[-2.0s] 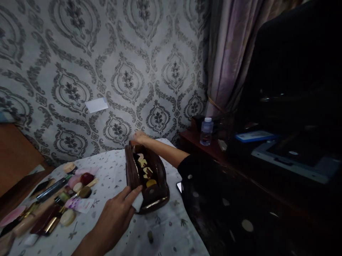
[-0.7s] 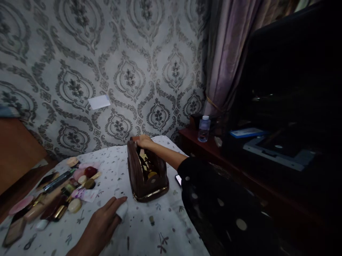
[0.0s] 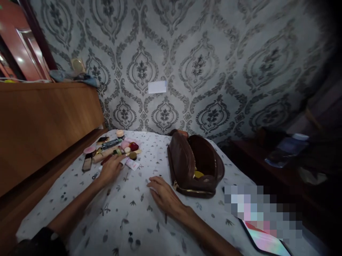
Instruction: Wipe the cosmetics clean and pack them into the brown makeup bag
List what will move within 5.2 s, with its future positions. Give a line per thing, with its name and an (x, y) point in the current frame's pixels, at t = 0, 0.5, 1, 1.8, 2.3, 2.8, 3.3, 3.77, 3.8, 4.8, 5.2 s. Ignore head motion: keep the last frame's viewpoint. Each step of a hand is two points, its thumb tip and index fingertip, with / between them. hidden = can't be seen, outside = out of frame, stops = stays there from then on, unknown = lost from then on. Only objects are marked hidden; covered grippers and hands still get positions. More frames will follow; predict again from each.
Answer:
white wipe: hidden hidden hidden hidden (138, 175) (134, 179) (145, 184) (141, 182) (141, 182) (133, 180) (134, 178)
pink and white cream tube: (131, 164) (131, 164) (131, 164) (144, 167) (145, 177) (145, 182) (150, 185) (145, 178) (145, 178) (144, 179) (142, 180)
left hand: (119, 162)/(126, 156) (125, 156)/(128, 155) (127, 158)/(128, 157) (139, 169)/(140, 164) (142, 172)/(146, 171) (139, 176)/(140, 170) (144, 181)/(148, 180) (136, 169)/(139, 168) (136, 169)/(139, 169) (134, 176)/(138, 173) (133, 175)/(138, 173)
right hand: (153, 189)/(146, 187) (143, 188)/(138, 187) (144, 187)/(139, 187) (144, 183)/(146, 170) (145, 178)/(153, 165) (139, 190)/(146, 171) (147, 188)/(147, 176) (147, 185)/(148, 179) (147, 185)/(148, 178) (147, 185)/(145, 177) (144, 185)/(143, 179)

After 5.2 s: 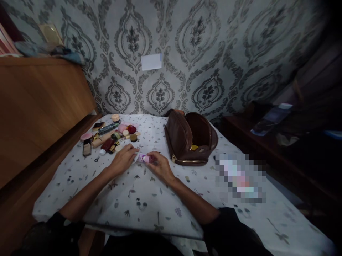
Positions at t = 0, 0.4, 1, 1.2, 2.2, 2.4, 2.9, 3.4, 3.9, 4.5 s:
white wipe: (137, 156) (127, 157) (144, 163) (134, 161) (138, 163) (127, 161) (127, 163) (151, 175) (148, 167) (140, 167)
pink and white cream tube: (144, 158) (140, 157) (148, 159) (142, 162) (145, 165) (138, 164) (141, 158) (147, 154) (149, 164) (148, 161)
left hand: (136, 154)/(140, 152) (127, 152)/(131, 151) (143, 160)/(147, 157) (135, 157)/(138, 157) (139, 157)/(142, 157) (131, 155)/(133, 157) (129, 161)/(131, 155) (152, 173)/(157, 168) (147, 162)/(150, 158) (139, 164)/(142, 159)
right hand: (147, 162)/(145, 156) (145, 161)/(146, 155) (146, 165)/(145, 155) (144, 166)/(143, 159) (143, 169)/(145, 165) (143, 168)/(143, 164) (147, 157)/(148, 153) (149, 154)/(146, 158) (148, 153)/(141, 158) (148, 153)/(140, 158)

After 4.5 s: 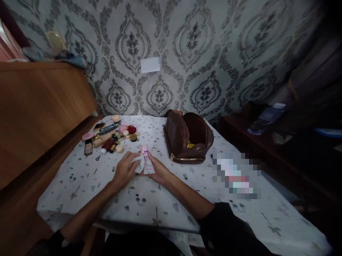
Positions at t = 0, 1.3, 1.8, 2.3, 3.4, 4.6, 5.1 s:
white wipe: (139, 164) hidden (160, 168) (170, 165) (182, 168) (197, 111) (197, 104)
pink and white cream tube: (146, 159) (148, 156) (174, 178) (212, 161) (191, 116) (216, 101) (221, 93)
right hand: (147, 151)/(139, 156) (148, 153)/(145, 157) (167, 162)/(159, 165) (221, 160)/(209, 168) (193, 111)/(191, 115) (217, 85)/(210, 91) (222, 96)/(221, 92)

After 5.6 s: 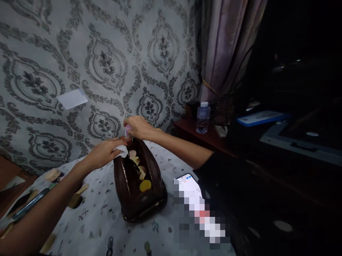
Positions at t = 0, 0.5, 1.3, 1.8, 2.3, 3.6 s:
white wipe: (121, 151) (122, 156) (122, 158) (123, 157) (88, 157) hidden
pink and white cream tube: (128, 131) (128, 133) (122, 143) stops
left hand: (120, 149)/(128, 146) (118, 153)/(130, 152) (118, 154)/(129, 153) (118, 153)/(131, 151) (92, 157)/(97, 153) (81, 224)/(87, 218)
right hand: (129, 129)/(125, 127) (127, 130)/(125, 126) (124, 144)/(122, 143) (124, 144)/(124, 144) (129, 135)/(123, 133) (71, 232)/(73, 230)

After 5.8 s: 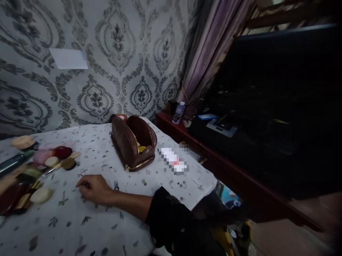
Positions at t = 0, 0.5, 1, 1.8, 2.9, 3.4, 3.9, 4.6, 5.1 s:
white wipe: hidden hidden (66, 183) (76, 193) (83, 190) (90, 196) (87, 188) (98, 183) (86, 192)
round pink compact: hidden hidden (80, 179) (100, 181) (98, 184) (94, 185) (92, 184) (99, 181) (100, 184)
right hand: (81, 190)/(73, 188) (81, 190)/(74, 189) (75, 207)/(77, 176) (97, 189)/(99, 189) (96, 196)/(94, 180) (94, 197)/(95, 182) (89, 196)/(93, 180) (95, 192)/(96, 175) (100, 189)/(100, 179)

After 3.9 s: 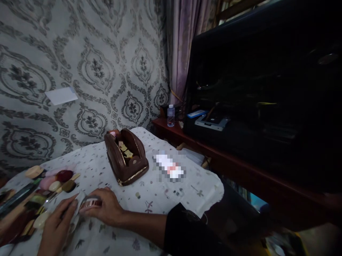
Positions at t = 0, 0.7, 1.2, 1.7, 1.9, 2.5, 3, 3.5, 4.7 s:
white wipe: (77, 208) (85, 202) (78, 213) (88, 204) (86, 203) (85, 213) (80, 214) stops
round pink compact: (91, 204) (94, 201) (91, 205) (97, 203) (98, 200) (97, 202) (94, 199) (95, 206) (98, 197)
left hand: (77, 202)/(80, 198) (80, 205)/(87, 193) (78, 207)/(85, 202) (81, 211)/(88, 196) (82, 213)/(90, 198) (82, 215)/(89, 214) (79, 214)/(83, 210) stops
right hand: (79, 216)/(84, 199) (86, 212)/(87, 194) (88, 208)/(90, 198) (89, 211)/(87, 198) (92, 209)/(89, 197) (91, 207)/(92, 199) (92, 194)/(93, 189) (91, 201)/(94, 194) (96, 190)/(97, 190)

